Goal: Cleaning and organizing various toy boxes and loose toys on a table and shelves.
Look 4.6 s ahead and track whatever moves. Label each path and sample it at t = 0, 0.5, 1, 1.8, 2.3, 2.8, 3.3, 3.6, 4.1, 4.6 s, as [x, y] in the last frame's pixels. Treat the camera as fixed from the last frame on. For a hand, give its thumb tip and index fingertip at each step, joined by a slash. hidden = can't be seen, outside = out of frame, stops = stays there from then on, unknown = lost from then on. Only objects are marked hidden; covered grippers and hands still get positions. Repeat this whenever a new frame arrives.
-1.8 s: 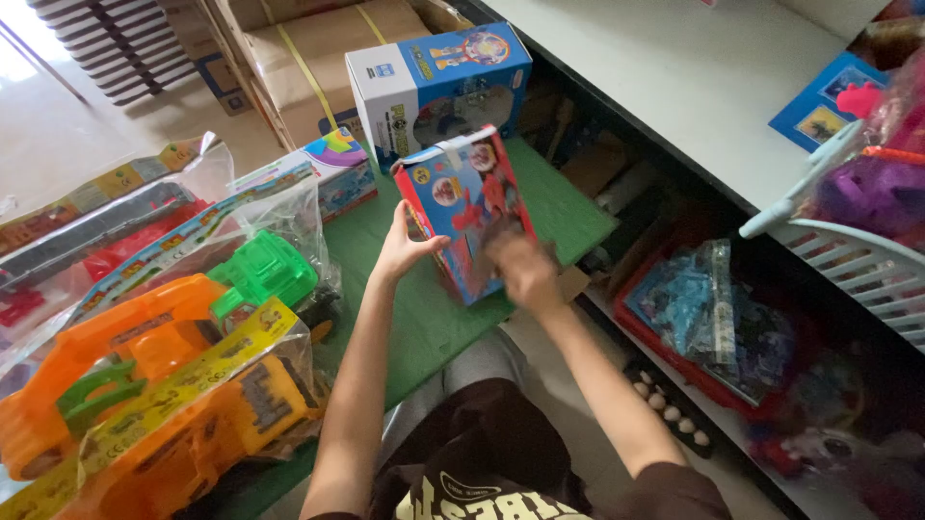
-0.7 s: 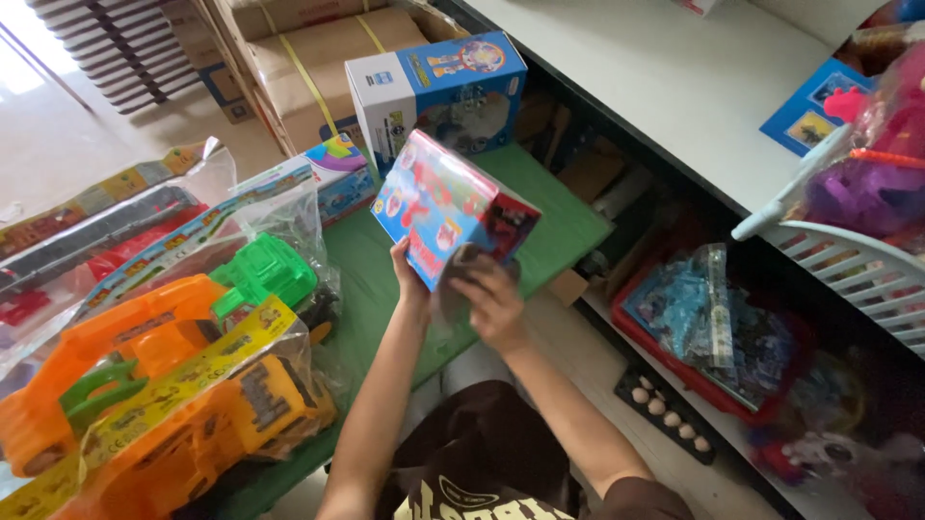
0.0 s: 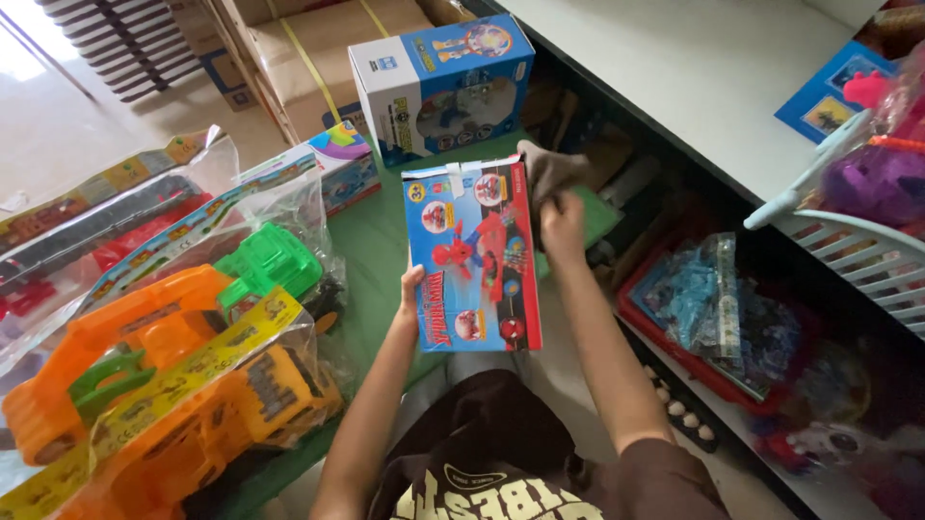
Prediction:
red and blue Spider-Man toy box: [471, 256] [467, 261] [471, 235] [548, 216] [669, 96] [706, 71] [709, 28] [747, 28] [782, 13] [786, 8]
brown cleaning cloth: [549, 173] [560, 196] hidden hidden [493, 274] stops
left hand: [418, 267]/[436, 245] [416, 271]/[416, 214] [469, 263]/[386, 167] [537, 245]/[554, 114] [611, 122]/[606, 78] [673, 89]/[676, 52] [680, 41]/[687, 9] [711, 8]/outside outside [717, 5]/outside
right hand: [544, 203]/[541, 203] [550, 218]/[551, 212] [514, 215]/[512, 199] [654, 257]/[651, 142] [714, 128]/[789, 82] [717, 85]/[765, 24] [698, 28]/outside [726, 21]/outside outside [734, 15]/outside

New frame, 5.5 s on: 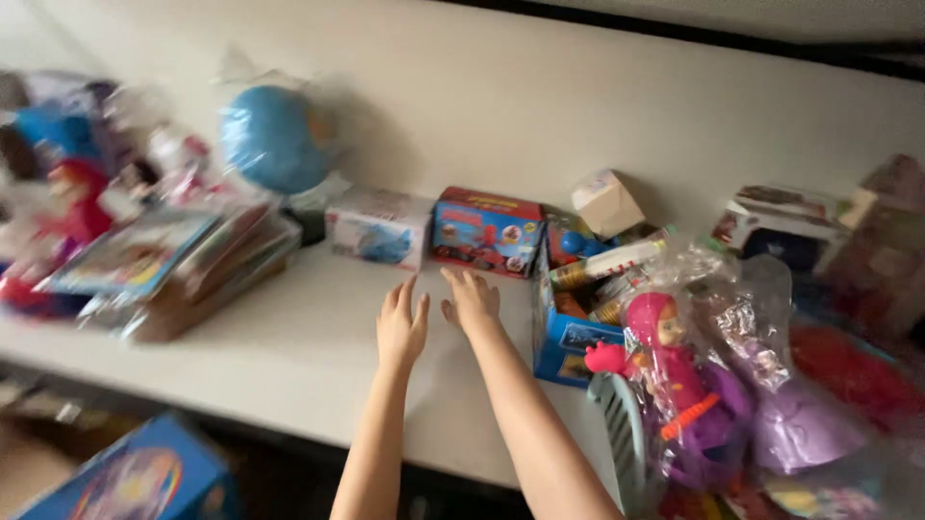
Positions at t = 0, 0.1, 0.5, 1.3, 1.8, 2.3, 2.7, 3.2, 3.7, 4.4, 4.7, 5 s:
blue and white robot toy box: [130, 477] [130, 477] [130, 477] outside outside outside outside outside outside outside outside outside
left hand: [425, 297]/[413, 277] [421, 302]/[406, 275] outside outside outside outside unknown
right hand: [447, 309]/[448, 271] [442, 312]/[441, 280] [361, 458]/[360, 403] outside outside outside outside outside outside outside outside outside

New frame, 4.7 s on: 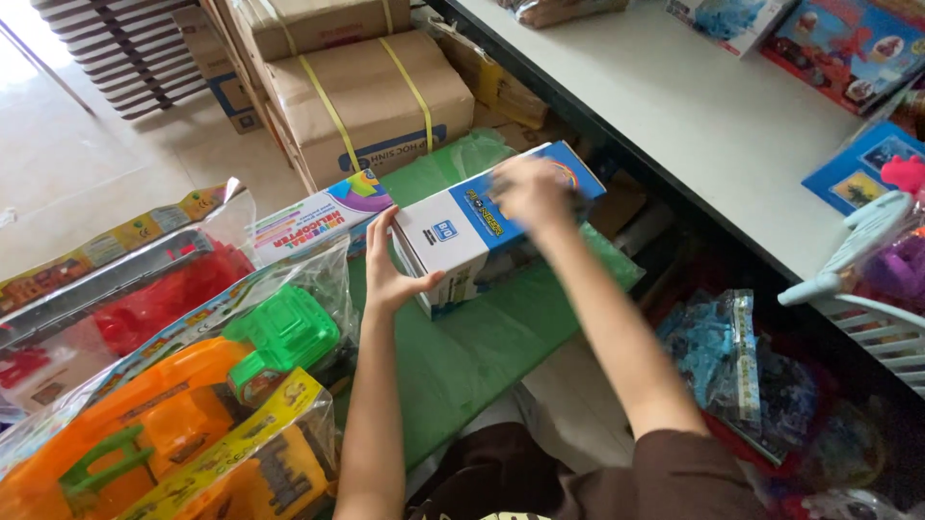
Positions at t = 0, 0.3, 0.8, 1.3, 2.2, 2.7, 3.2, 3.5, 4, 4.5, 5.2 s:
brown cleaning cloth: [538, 195] [553, 181] [589, 192] [483, 206] [460, 271] [518, 250] [448, 328] [439, 308] [449, 256] [480, 196] [525, 188]
blue and white robot toy box: [496, 227] [499, 228] [500, 229] [497, 234] [498, 232] [493, 242] [510, 284] [493, 275] [492, 274] [494, 272] [492, 281]
left hand: [444, 271]/[396, 209] [445, 270]/[394, 208] [446, 274]/[397, 211] [442, 273]/[391, 210] [440, 276]/[392, 211] [458, 268]/[396, 225] [403, 271]/[402, 266] [394, 266]/[371, 250] [382, 273]/[373, 253] stops
right hand: [507, 195]/[497, 176] [499, 171]/[488, 161] [545, 182]/[536, 177] [487, 226]/[479, 211] [474, 282]/[469, 261] [526, 263]/[527, 246] [448, 337]/[439, 309] [440, 316]/[428, 301] [419, 269]/[403, 250] [473, 210]/[461, 197] [516, 205]/[512, 190]

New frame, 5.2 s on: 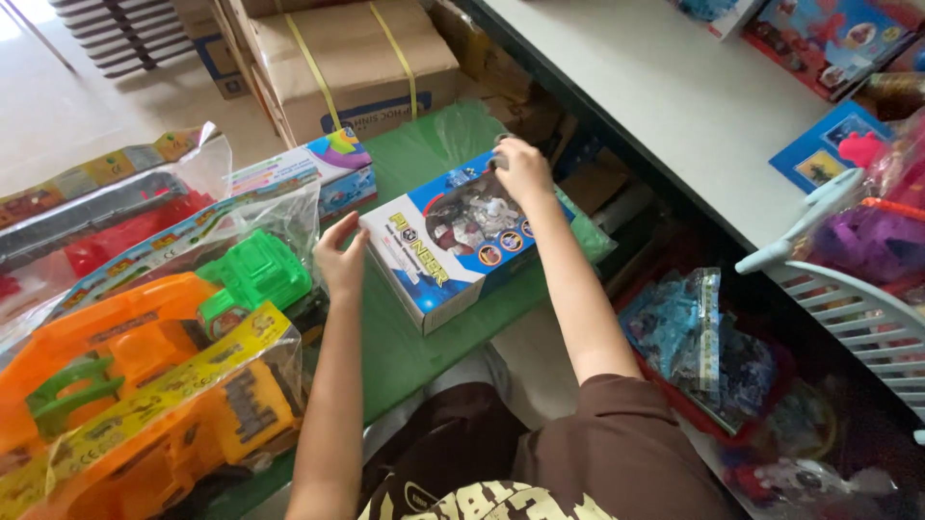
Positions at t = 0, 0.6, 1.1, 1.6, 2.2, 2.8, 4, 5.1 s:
brown cleaning cloth: [503, 150] [436, 263] [552, 212] [503, 247] [530, 265] [554, 245] [485, 147] [549, 148]
blue and white robot toy box: [465, 238] [467, 223] [462, 230] [466, 224] [471, 228] [489, 202] [472, 235] [483, 238]
left hand: [362, 232]/[352, 214] [361, 225]/[351, 210] [364, 227]/[349, 208] [366, 231]/[355, 213] [412, 189]/[387, 174] [407, 211]/[404, 200] [423, 247]/[397, 157] [420, 257]/[394, 164]
right hand: [494, 167]/[491, 152] [392, 297]/[371, 285] [538, 218]/[541, 208] [499, 261]/[492, 248] [538, 238]/[548, 236] [548, 237]/[555, 224] [488, 143]/[482, 128] [569, 231]/[551, 222]

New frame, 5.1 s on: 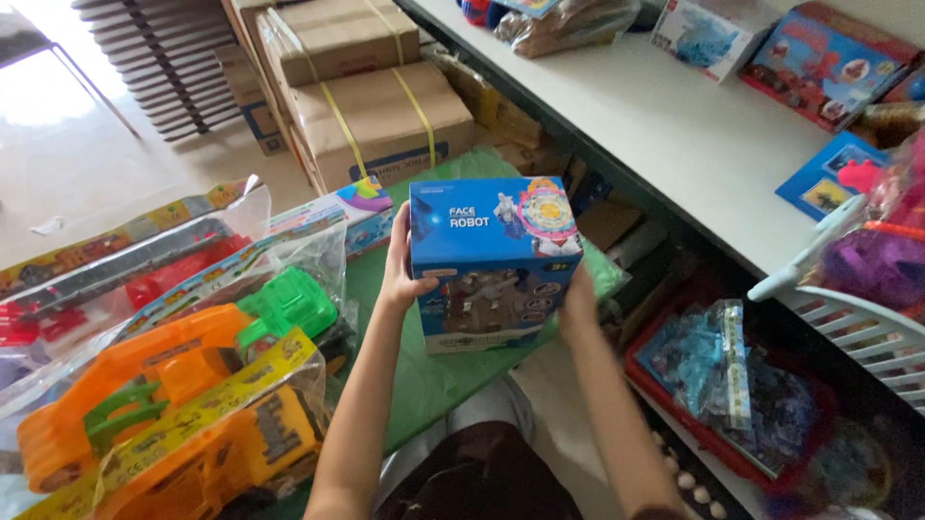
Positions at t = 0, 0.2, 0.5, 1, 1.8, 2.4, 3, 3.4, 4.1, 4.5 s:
brown cleaning cloth: [552, 181] [563, 181] hidden hidden [460, 226] [464, 302] [543, 270] [535, 254] [514, 227] [525, 229]
blue and white robot toy box: [491, 263] [480, 250] [459, 246] [462, 237] [494, 216] [498, 194] [476, 221] [507, 214] [506, 212] [513, 209]
left hand: [432, 280]/[409, 199] [426, 275]/[402, 200] [394, 248]/[391, 202] [402, 228]/[398, 179] [496, 267]/[411, 208] [523, 221]/[462, 166] [475, 234]/[472, 191] [552, 220]/[526, 162] [472, 226]/[484, 164] [479, 222]/[484, 161]
right hand: [578, 256]/[561, 249] [578, 206]/[569, 187] [538, 273]/[532, 264] [547, 234]/[543, 220] [498, 225]/[485, 201] [456, 318]/[449, 307] [583, 274]/[578, 253] [551, 261]/[544, 243] [515, 235]/[539, 212] [501, 248]/[499, 233]

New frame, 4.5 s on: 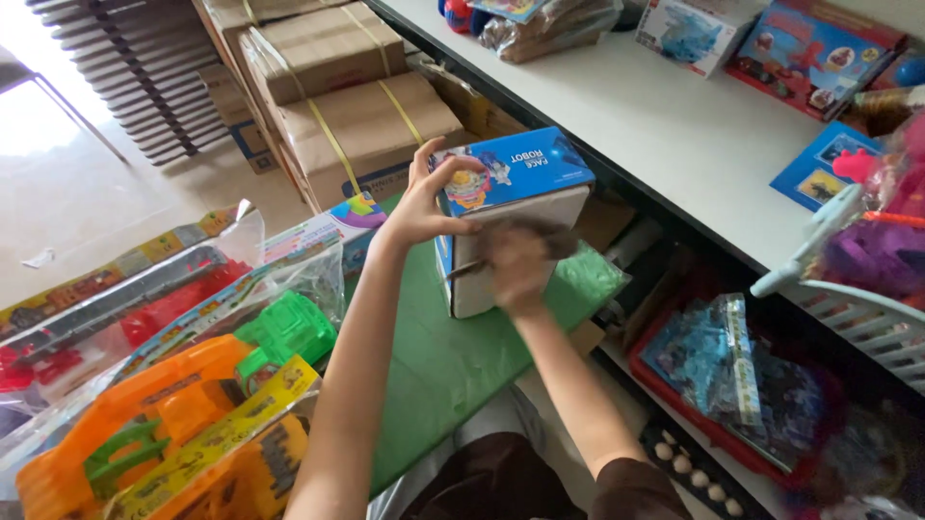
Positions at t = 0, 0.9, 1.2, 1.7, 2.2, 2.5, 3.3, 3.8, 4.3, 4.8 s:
brown cleaning cloth: [523, 238] [539, 261] [506, 287] [587, 268] [597, 242] [569, 289] [493, 281] stops
blue and white robot toy box: [509, 217] [505, 215] [499, 210] [463, 225] [466, 214] [462, 204] [452, 203] [562, 158] [653, 69] [717, 41]
left hand: [475, 232]/[477, 171] [477, 258]/[419, 167] [480, 268]/[416, 194] [419, 245]/[399, 235] [424, 256]/[405, 245] [424, 250]/[394, 241] [416, 252]/[425, 229] [551, 212]/[474, 211] [680, 143]/[591, 114] [665, 161]/[647, 105]
right hand: [498, 256]/[495, 241] [531, 272]/[547, 254] [514, 302]/[518, 281] [610, 274]/[609, 256] [589, 265]/[599, 243] [563, 298]/[578, 271] [598, 272]/[609, 258] [571, 267]/[591, 241] [644, 177]/[709, 156] [668, 149]/[767, 114]

